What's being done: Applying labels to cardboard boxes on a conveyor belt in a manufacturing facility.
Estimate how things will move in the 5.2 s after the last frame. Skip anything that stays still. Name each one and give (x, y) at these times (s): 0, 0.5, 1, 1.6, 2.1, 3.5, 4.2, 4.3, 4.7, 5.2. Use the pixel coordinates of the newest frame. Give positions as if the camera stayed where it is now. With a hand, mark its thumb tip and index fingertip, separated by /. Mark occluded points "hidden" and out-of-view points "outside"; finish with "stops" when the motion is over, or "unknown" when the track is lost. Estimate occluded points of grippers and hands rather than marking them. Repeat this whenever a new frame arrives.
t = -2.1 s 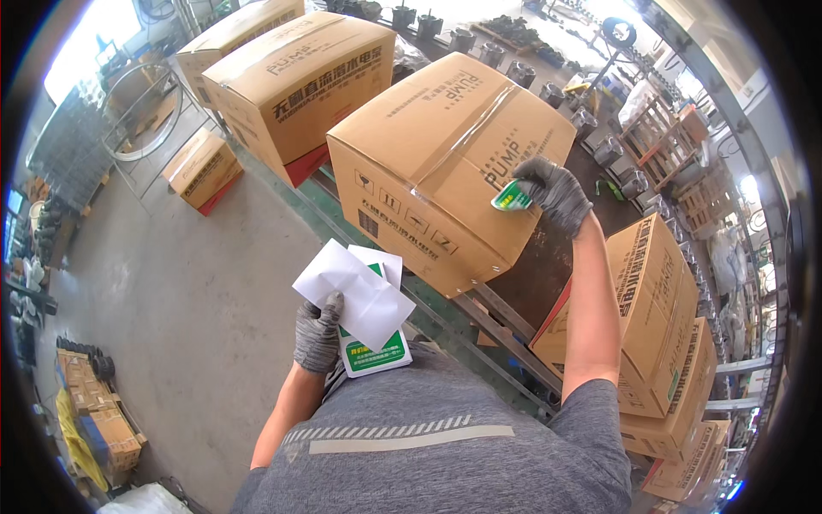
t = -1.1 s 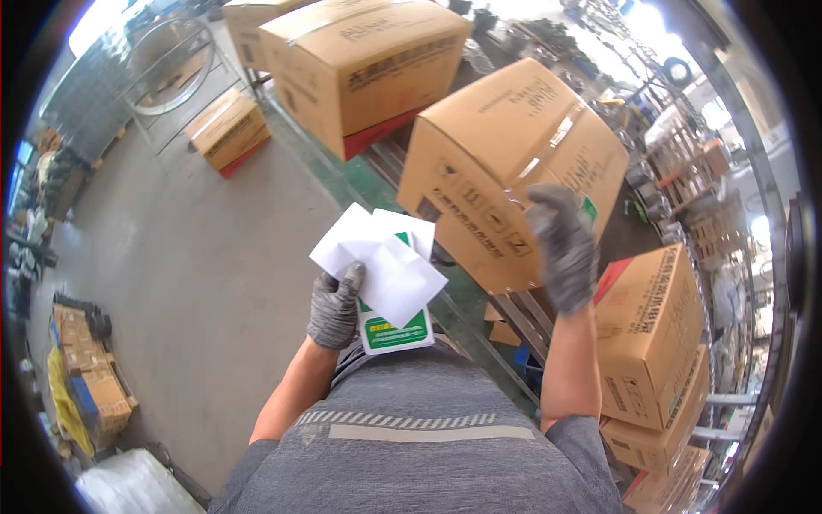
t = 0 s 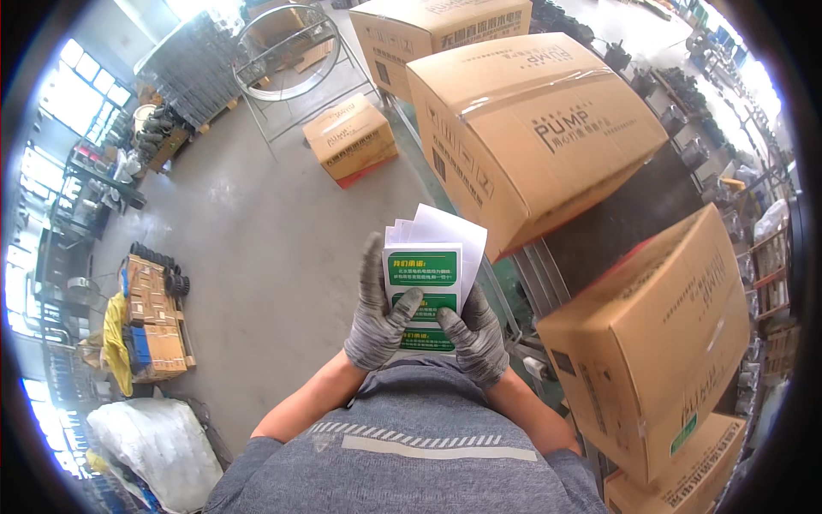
stack of green label sheets: (424, 293) (407, 213) (388, 165) (366, 139) (360, 133) (385, 171) (390, 173) (391, 173) (395, 181) (394, 181)
bunch of white backing papers: (452, 234) (419, 159) (402, 114) (382, 93) (381, 90) (416, 131) (424, 134) (425, 133) (431, 144) (434, 152)
green sticker label: (423, 267) (401, 186) (382, 134) (360, 111) (355, 106) (396, 135) (403, 138) (403, 138) (496, 94) (558, 162)
green sticker label: (425, 306) (414, 225) (393, 168) (370, 142) (361, 138) hidden hidden hidden (402, 175) (399, 175)
green sticker label: (425, 339) (419, 256) (398, 198) (369, 167) (356, 162) hidden hidden hidden (386, 204) (385, 204)
left hand: (419, 294)/(390, 241) (406, 220)/(410, 209) (389, 164)/(398, 158) (363, 136)/(377, 136) (364, 135)/(375, 134) (388, 187)/(397, 160) (396, 191)/(404, 167) (396, 191)/(404, 164) (385, 177)/(393, 160) (384, 176)/(390, 162)
right hand: (440, 312)/(450, 269) (438, 234)/(467, 191) (405, 188)/(432, 158) (377, 159)/(402, 132) (365, 144)/(381, 123) (392, 156)/(399, 149) (398, 155)/(405, 151) (405, 150)/(411, 150) (527, 110)/(521, 108) (568, 183)/(571, 181)

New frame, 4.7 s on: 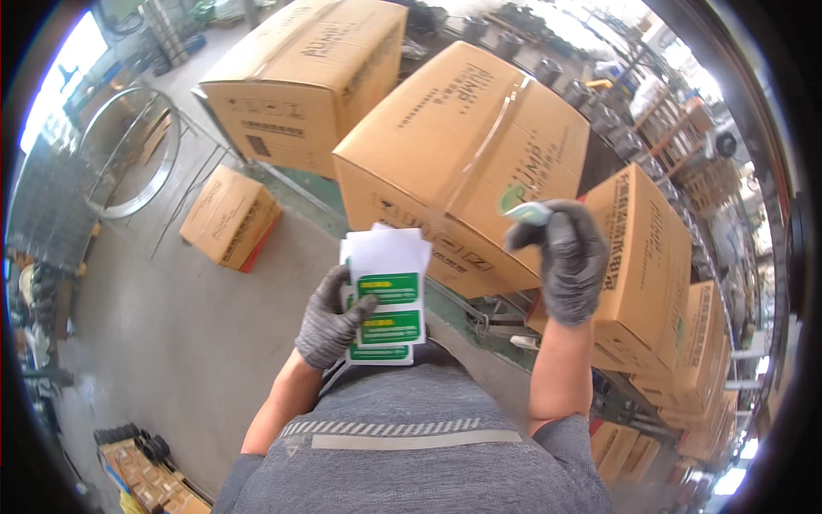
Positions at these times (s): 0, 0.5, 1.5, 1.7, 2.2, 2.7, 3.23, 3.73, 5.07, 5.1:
stack of green label sheets: (384, 298) (378, 295) (336, 293) (299, 298) (255, 279) (231, 198) (235, 157) (206, 157) (186, 156) (186, 156)
bunch of white backing papers: (401, 239) (403, 245) (371, 246) (311, 240) (272, 226) (253, 156) (268, 129) (241, 124) (215, 117) (216, 117)
green sticker label: (520, 206) (543, 220) (551, 221) stops
green sticker label: (388, 288) (379, 286) (342, 279) (310, 296) (270, 283) (244, 205) (242, 169) (216, 169) (198, 172) (198, 171)
green sticker label: (390, 326) (384, 323) (343, 321) (314, 333) (280, 309) (260, 211) (253, 175) (218, 176) (194, 176) (194, 176)
left hand: (376, 301)/(363, 272) (368, 296)/(357, 273) (323, 291)/(319, 268) (292, 295)/(288, 271) (236, 264)/(251, 258) (227, 198)/(230, 194) (232, 159)/(237, 161) (206, 152)/(216, 154) (188, 154)/(196, 153) (188, 154)/(197, 152)
right hand: (551, 215)/(537, 208) (552, 233)/(552, 229) (360, 285)/(378, 263) (315, 294)/(328, 278) (260, 284)/(253, 245) (248, 185)/(240, 173) (248, 147)/(243, 138) (217, 147)/(212, 136) (195, 148)/(193, 144) (194, 148)/(193, 144)

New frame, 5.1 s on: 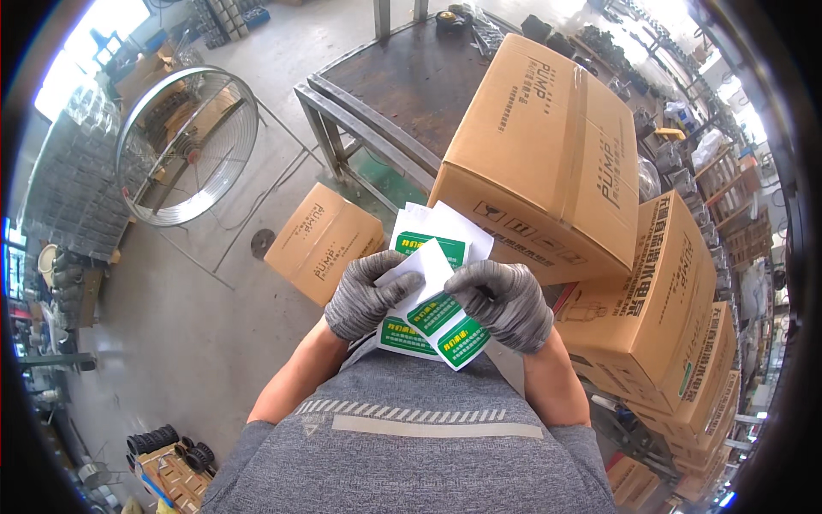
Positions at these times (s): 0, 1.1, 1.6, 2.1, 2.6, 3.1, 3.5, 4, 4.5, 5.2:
stack of green label sheets: (421, 290) (401, 284) (396, 282) (328, 267) (298, 266) (291, 225) (280, 219) (271, 259) (275, 302) (276, 281)
bunch of white backing papers: (462, 230) (420, 228) (413, 226) (338, 207) (312, 221) (308, 193) (296, 200) (275, 240) (275, 285) (280, 266)
green sticker label: (435, 311) (504, 131) (506, 140) (495, 130) stops
green sticker label: (462, 342) (447, 311) (434, 308) (325, 287) (264, 271) (283, 200) (267, 189) (213, 170) (304, 193) (311, 195)
left hand: (419, 283)/(419, 271) (381, 264)/(383, 261) (372, 262)/(375, 256) (305, 252)/(315, 245) (300, 257)/(304, 255) (291, 218)/(295, 222) (279, 210)/(285, 216) (263, 247)/(264, 253) (266, 296)/(267, 305) (267, 277)/(269, 285)
right hand: (455, 296)/(451, 288) (510, 126)/(500, 108) (523, 103)/(509, 94) (366, 269)/(382, 246) (319, 273)/(298, 251) (311, 221)/(305, 216) (302, 212)/(293, 206) (256, 204)/(253, 196) (323, 199)/(322, 196) (331, 195)/(330, 190)

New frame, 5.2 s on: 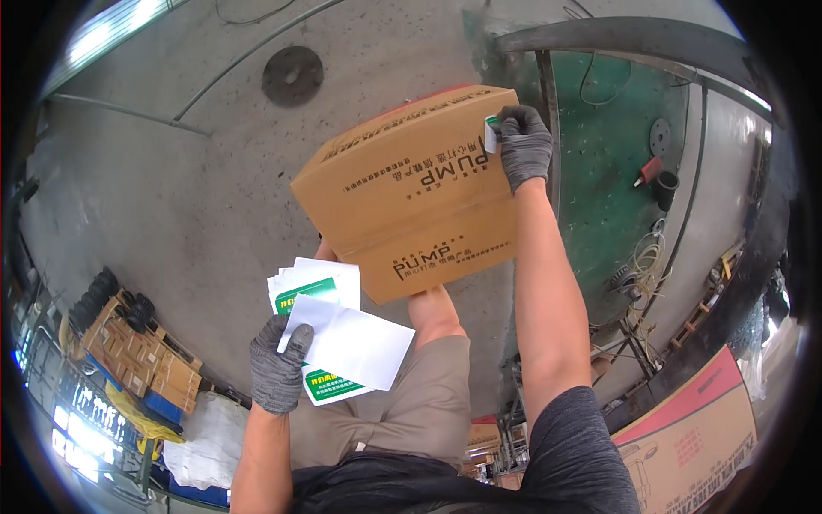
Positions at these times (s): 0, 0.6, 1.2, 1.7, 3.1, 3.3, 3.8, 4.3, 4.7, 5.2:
stack of green label sheets: (327, 334) (324, 336) outside outside outside outside outside outside outside (454, 511)
bunch of white backing papers: (334, 274) (338, 273) outside outside outside outside outside outside outside (447, 512)
left hand: (308, 329)/(303, 320) (308, 334)/(302, 323) outside outside outside outside outside outside outside/(462, 513) outside/(454, 508)
right hand: (505, 118)/(508, 104) (556, 127)/(551, 120) outside outside outside outside outside outside outside (453, 513)/(451, 508)

